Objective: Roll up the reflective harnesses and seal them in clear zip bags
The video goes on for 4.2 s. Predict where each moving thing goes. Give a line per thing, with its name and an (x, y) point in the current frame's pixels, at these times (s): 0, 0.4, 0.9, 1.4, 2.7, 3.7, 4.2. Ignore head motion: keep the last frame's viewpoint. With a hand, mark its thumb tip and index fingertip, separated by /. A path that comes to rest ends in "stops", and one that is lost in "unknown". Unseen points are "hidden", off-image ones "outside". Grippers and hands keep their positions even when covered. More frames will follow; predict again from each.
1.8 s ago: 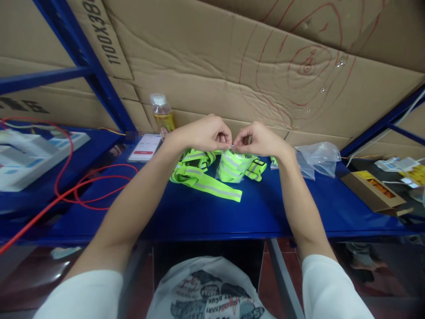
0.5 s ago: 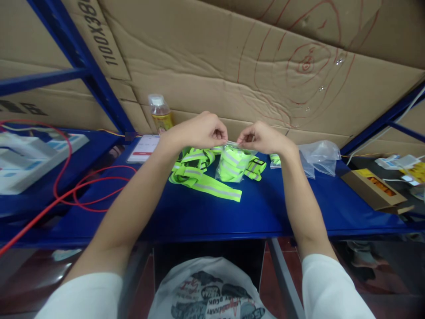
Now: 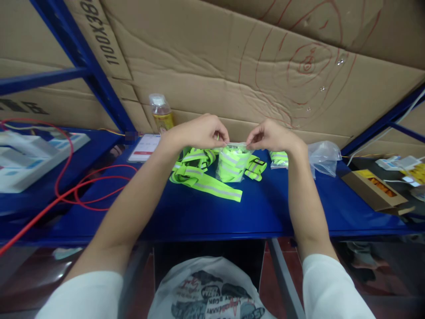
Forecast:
clear zip bag with rolled harness: (233, 164) (233, 163) (236, 152) (239, 146) (266, 145) (272, 151) (272, 151)
left hand: (226, 146)/(226, 148) (232, 147)/(232, 148) (234, 136)/(230, 137) (246, 126)/(232, 131) (233, 126)/(229, 128) (219, 150)/(217, 151) (215, 176)/(210, 176)
right hand: (243, 152)/(246, 149) (239, 150)/(243, 149) (245, 141)/(252, 138) (239, 146)/(238, 128) (270, 149)/(277, 141) (301, 152)/(313, 154) (270, 142)/(273, 139)

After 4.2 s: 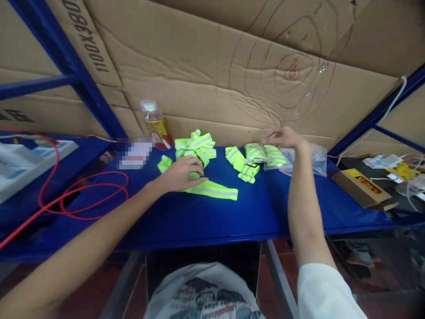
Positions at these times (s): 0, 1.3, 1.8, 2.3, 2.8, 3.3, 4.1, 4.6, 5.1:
neon reflective harness with black buckle: (242, 165) (239, 148) (225, 129) (223, 152) (223, 163) (222, 143) (223, 148) (223, 127) (228, 140)
left hand: (207, 180)/(202, 181) (229, 157)/(226, 147) (207, 87)/(215, 103) (227, 133)/(223, 111) (222, 173)/(225, 172) (226, 123)/(223, 130) (218, 124)/(227, 121) (200, 99)/(199, 87) (200, 91)/(179, 106)
right hand: (261, 145)/(264, 142) (237, 108)/(241, 100) (235, 128)/(248, 76) (234, 141)/(233, 129) (226, 155)/(227, 155) (228, 139)/(223, 121) (222, 134)/(223, 104) (253, 112)/(253, 103) (266, 128)/(270, 135)

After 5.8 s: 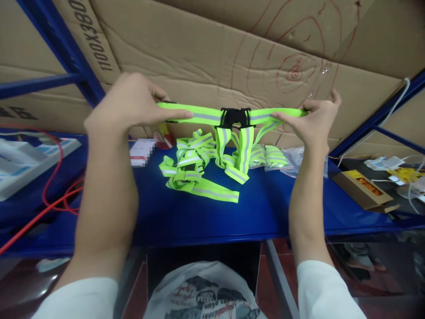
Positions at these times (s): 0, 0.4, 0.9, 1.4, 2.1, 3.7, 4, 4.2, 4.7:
neon reflective harness with black buckle: (236, 135) (237, 122) (214, 93) (228, 161) (224, 168) (226, 176) (231, 191) (233, 188) (239, 179)
left hand: (192, 114)/(160, 114) (166, 72)/(128, 82) unknown
right hand: (274, 110)/(287, 118) (287, 99)/(300, 109) (333, 64)/(343, 97) (366, 61)/(342, 88) (255, 137)/(255, 132) (279, 195)/(279, 191) (266, 238)/(263, 224) (263, 248)/(253, 232) (272, 202)/(275, 196)

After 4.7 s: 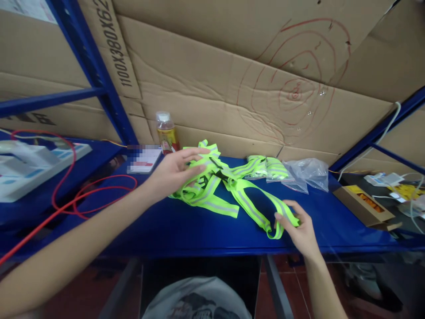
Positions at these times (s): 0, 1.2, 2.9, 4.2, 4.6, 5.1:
neon reflective harness with black buckle: (242, 191) (225, 194) (236, 196) (234, 197) (240, 204) (245, 218)
left hand: (212, 171)/(210, 156) (230, 150)/(236, 146) (234, 187)/(239, 168) (249, 161)/(271, 158) (258, 160)/(274, 152) (243, 198)/(242, 187)
right hand: (274, 214)/(277, 208) (231, 185)/(229, 183) (259, 183)/(261, 187) (250, 183)/(259, 178) (262, 162)/(266, 158) (278, 192)/(272, 186)

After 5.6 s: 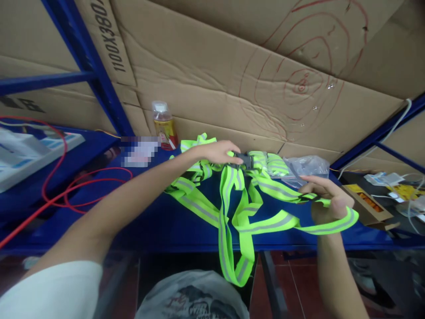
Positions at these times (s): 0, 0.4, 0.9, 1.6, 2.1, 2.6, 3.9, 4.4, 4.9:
neon reflective harness with black buckle: (252, 204) (250, 140) (236, 123) (233, 144) (233, 119) (247, 84) (265, 106) (263, 111) (252, 129)
right hand: (327, 194)/(300, 181) (310, 195)/(309, 197) (291, 204)/(283, 190) (231, 125)/(238, 112) (231, 80)/(233, 76) (269, 6)/(267, 27) (299, 65)/(300, 41) (290, 54)/(285, 30) (273, 62)/(267, 33)

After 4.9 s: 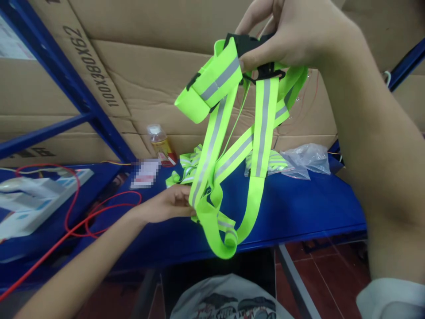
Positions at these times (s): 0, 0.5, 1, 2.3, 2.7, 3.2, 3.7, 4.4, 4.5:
neon reflective harness with black buckle: (236, 133) (240, 129) (237, 136) (224, 175) (224, 181) (216, 176) (217, 178) (223, 182) (223, 182)
left hand: (199, 213)/(206, 206) (197, 184)/(196, 180) (183, 172)/(178, 169) (150, 115)/(191, 141) (188, 149)/(178, 143) (161, 125)/(154, 125) (181, 137)/(172, 134) (200, 146)/(196, 143) (202, 141)/(196, 141)
right hand: (241, 72)/(230, 49) (246, 94)/(242, 76) (250, 101)/(248, 85) (217, 135)/(214, 128) (225, 154)/(223, 141) (244, 160)/(249, 157) (246, 152)/(253, 146) (236, 143)/(243, 139) (234, 134)/(240, 130)

